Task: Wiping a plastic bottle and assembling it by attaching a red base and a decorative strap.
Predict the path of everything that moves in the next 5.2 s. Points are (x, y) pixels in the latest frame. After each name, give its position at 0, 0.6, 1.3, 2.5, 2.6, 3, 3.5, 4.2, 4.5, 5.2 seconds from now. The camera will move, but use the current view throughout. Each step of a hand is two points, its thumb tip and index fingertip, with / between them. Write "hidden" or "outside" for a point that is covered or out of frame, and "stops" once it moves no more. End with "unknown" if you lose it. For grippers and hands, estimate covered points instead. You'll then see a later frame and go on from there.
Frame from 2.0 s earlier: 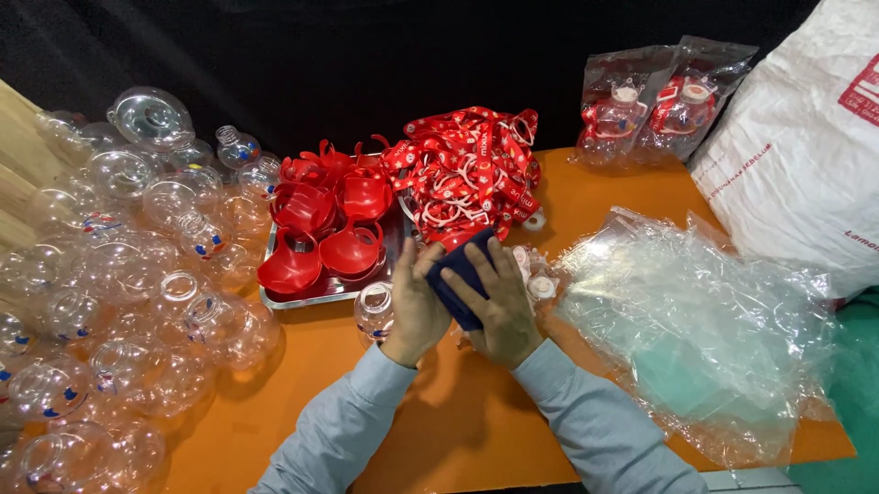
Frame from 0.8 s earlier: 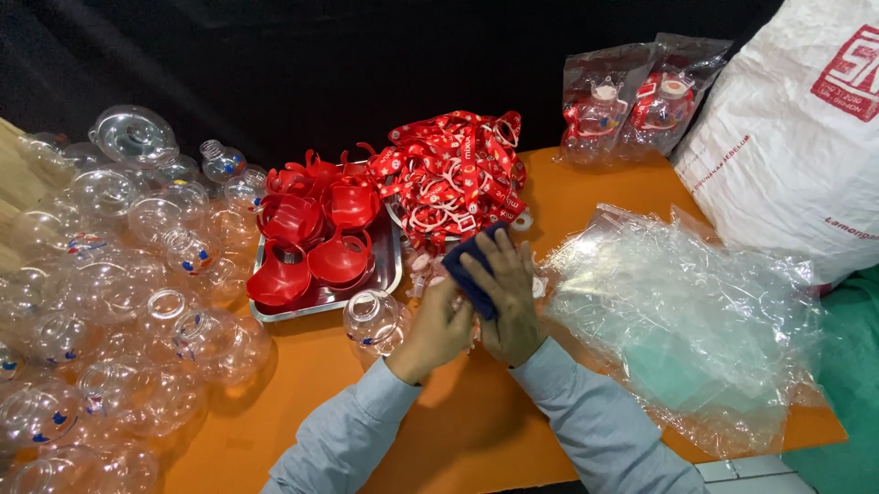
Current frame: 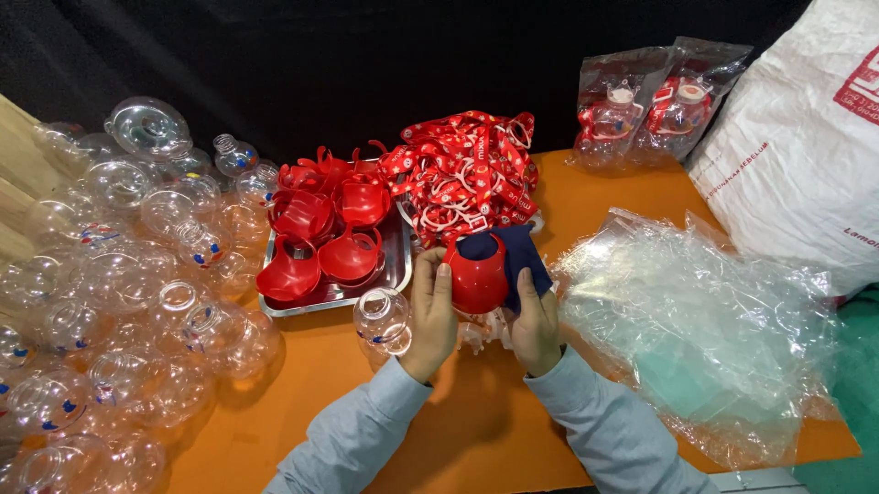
dark blue cloth: (519, 258) (475, 301) (475, 299) (474, 315) (474, 310) (471, 303) (473, 304) (473, 332) (468, 379) (477, 387)
red plastic base: (477, 276) (463, 276) (474, 277) (461, 307) (462, 309) (465, 293) (471, 285) (470, 286) (440, 276) (434, 274)
left hand: (444, 267)/(456, 252) (443, 265)/(457, 244) (449, 270)/(475, 270) (453, 277)/(478, 292) (455, 285)/(480, 298) (444, 279)/(468, 282) (452, 284)/(474, 286) (442, 277)/(467, 276) (433, 263)/(429, 225) (463, 279)/(413, 226)
right hand: (525, 272)/(511, 252) (466, 298)/(463, 307) (475, 297)/(471, 286) (470, 324)/(465, 307) (464, 317)/(463, 302) (471, 312)/(463, 298) (471, 323)/(459, 307) (475, 346)/(453, 327) (481, 383)/(464, 366) (481, 375)/(470, 363)

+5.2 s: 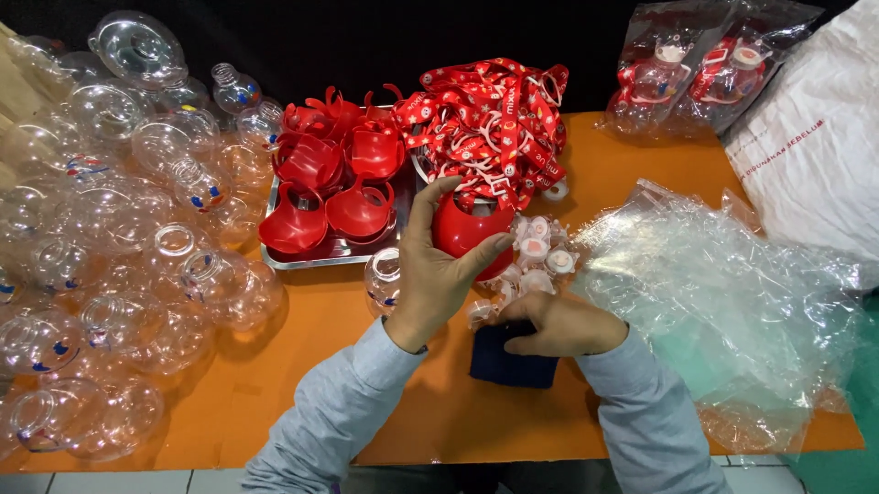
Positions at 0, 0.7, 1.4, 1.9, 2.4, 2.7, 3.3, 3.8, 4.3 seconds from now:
red plastic base: (474, 233) (509, 273) (466, 320) (472, 341) (445, 295) (454, 272) (432, 279) (432, 287) (433, 290)
clear snowman bottle: (386, 281) (386, 281) (412, 295) (432, 320) (422, 299) (447, 269) (435, 275) (432, 291) (434, 294)
left hand: (507, 241)/(454, 178) (481, 282)/(437, 249) (428, 310)/(414, 270) (454, 349)/(440, 286) (431, 316)/(395, 248) (449, 329)/(441, 252) (445, 318)/(414, 240) (437, 332)/(422, 247) (444, 321)/(427, 258)
right hand: (503, 342)/(490, 329) (539, 245)/(521, 259) (477, 285)/(471, 302) (468, 289)/(467, 306) (413, 356)/(439, 255) (451, 328)/(457, 242) (441, 305)/(453, 246) (513, 245)/(516, 224) (479, 313)/(483, 280)

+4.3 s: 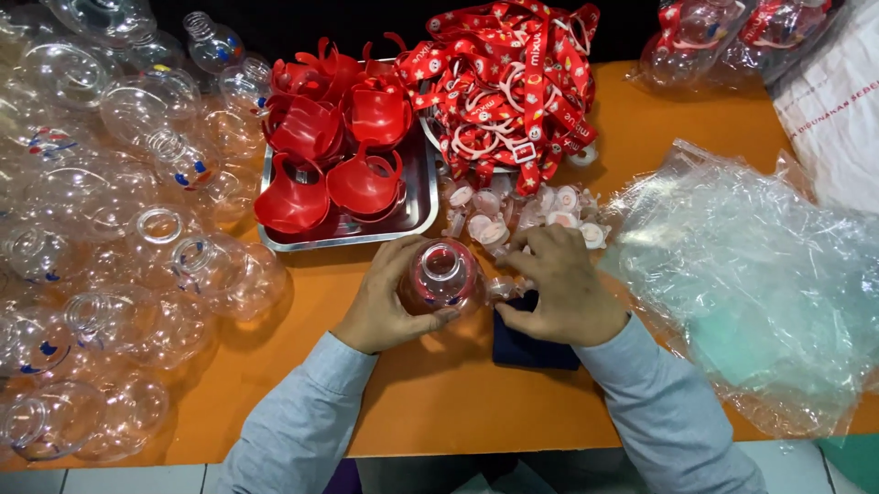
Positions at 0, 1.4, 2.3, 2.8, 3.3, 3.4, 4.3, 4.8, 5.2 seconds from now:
red plastic base: (445, 281) (428, 295) stops
clear snowman bottle: (444, 279) (432, 289) (424, 290) (428, 288) (422, 295) (422, 295) (431, 290) stops
white bottle cap: (504, 290) (458, 256) (432, 263) (433, 262) (433, 271) (438, 266) stops
right hand: (496, 302)/(500, 266) (459, 240)/(455, 244) (439, 236)/(433, 235) (441, 234)/(434, 230) (428, 289)/(411, 250) (426, 287)/(428, 247) (431, 312)/(416, 220) (435, 302)/(418, 228) (419, 284)/(437, 240)

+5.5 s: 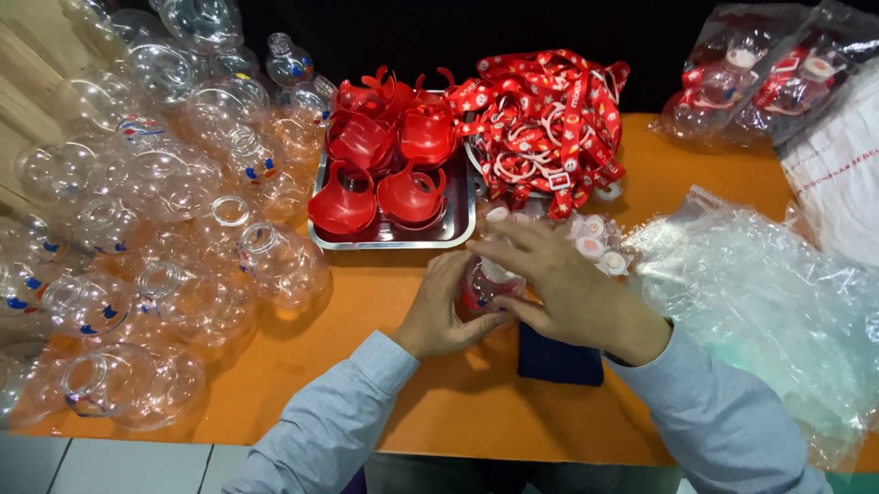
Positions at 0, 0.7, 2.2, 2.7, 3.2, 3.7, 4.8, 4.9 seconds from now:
clear snowman bottle: (486, 285) (487, 284) (477, 284) stops
right hand: (488, 296)/(471, 236) (487, 282)/(480, 229) (495, 279)/(514, 270) (485, 280)/(468, 254) (487, 293)/(468, 210) (476, 283)/(466, 202) (470, 287)/(472, 192) (469, 289)/(480, 189)

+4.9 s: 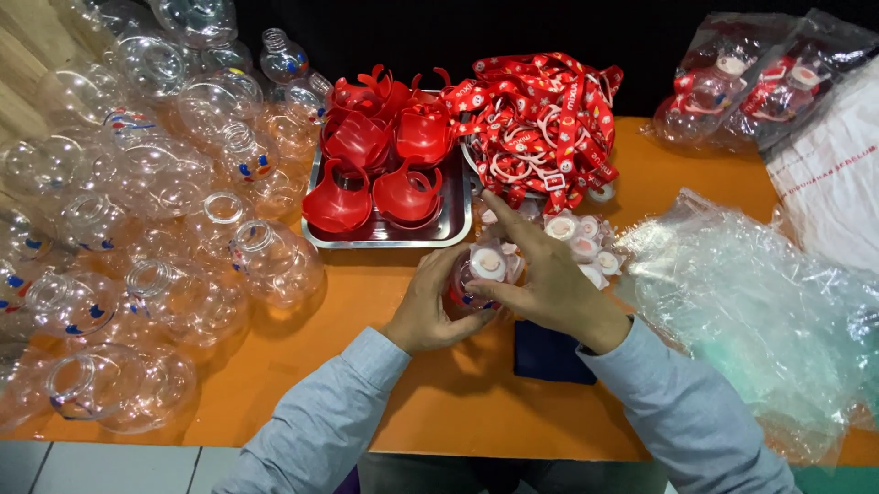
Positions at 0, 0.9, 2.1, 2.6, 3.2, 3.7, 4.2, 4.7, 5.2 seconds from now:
red plastic base: (463, 292) (456, 294) (485, 287) (492, 281) stops
white bottle cap: (488, 262) (470, 263) (522, 333) (508, 336) stops
red printed strap with ring: hidden hidden hidden hidden (626, 69) outside (715, 239) (638, 329) (694, 322)
left hand: (493, 318)/(477, 248) (489, 308)/(466, 241) (495, 314)/(470, 230) (472, 292)/(467, 232) (456, 265)/(458, 227) (622, 284)/(576, 205) (615, 275)/(617, 305) (637, 296)/(635, 307) (619, 290)/(642, 287)
right hand: (470, 288)/(484, 188) (453, 285)/(473, 232) (522, 346)/(515, 310) (552, 280)/(554, 264) (626, 75)/(621, 80) outside (849, 63)/(851, 77) (670, 287)/(646, 274) (765, 227)/(703, 251)

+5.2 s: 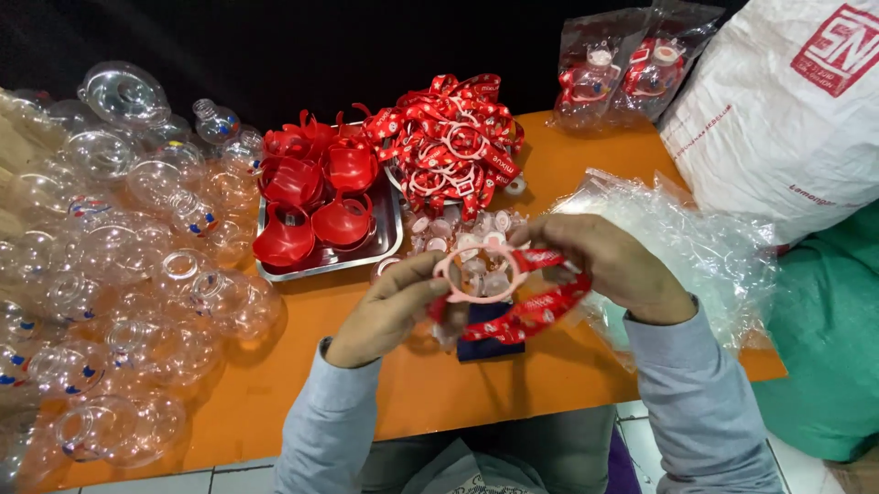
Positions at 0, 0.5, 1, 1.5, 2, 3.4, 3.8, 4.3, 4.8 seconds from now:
red printed strap with ring: (511, 299) (473, 320) (461, 332) (456, 349) (405, 384) (400, 366) (403, 365) (405, 368) (409, 369)
left hand: (454, 286)/(476, 279) (347, 335)/(356, 349) (332, 342)/(341, 361) (361, 348)/(383, 347) (381, 370)/(409, 362) (368, 286)/(373, 301) (375, 295)/(377, 302) (370, 285)/(376, 294) (372, 279)/(381, 282)
right hand: (545, 223)/(513, 246) (593, 268)/(566, 288) (569, 291)/(554, 304) (527, 333)/(518, 312) (432, 378)/(420, 373) (397, 280)/(405, 290) (394, 273)/(400, 277) (399, 275)/(410, 288) (399, 261)/(407, 275)

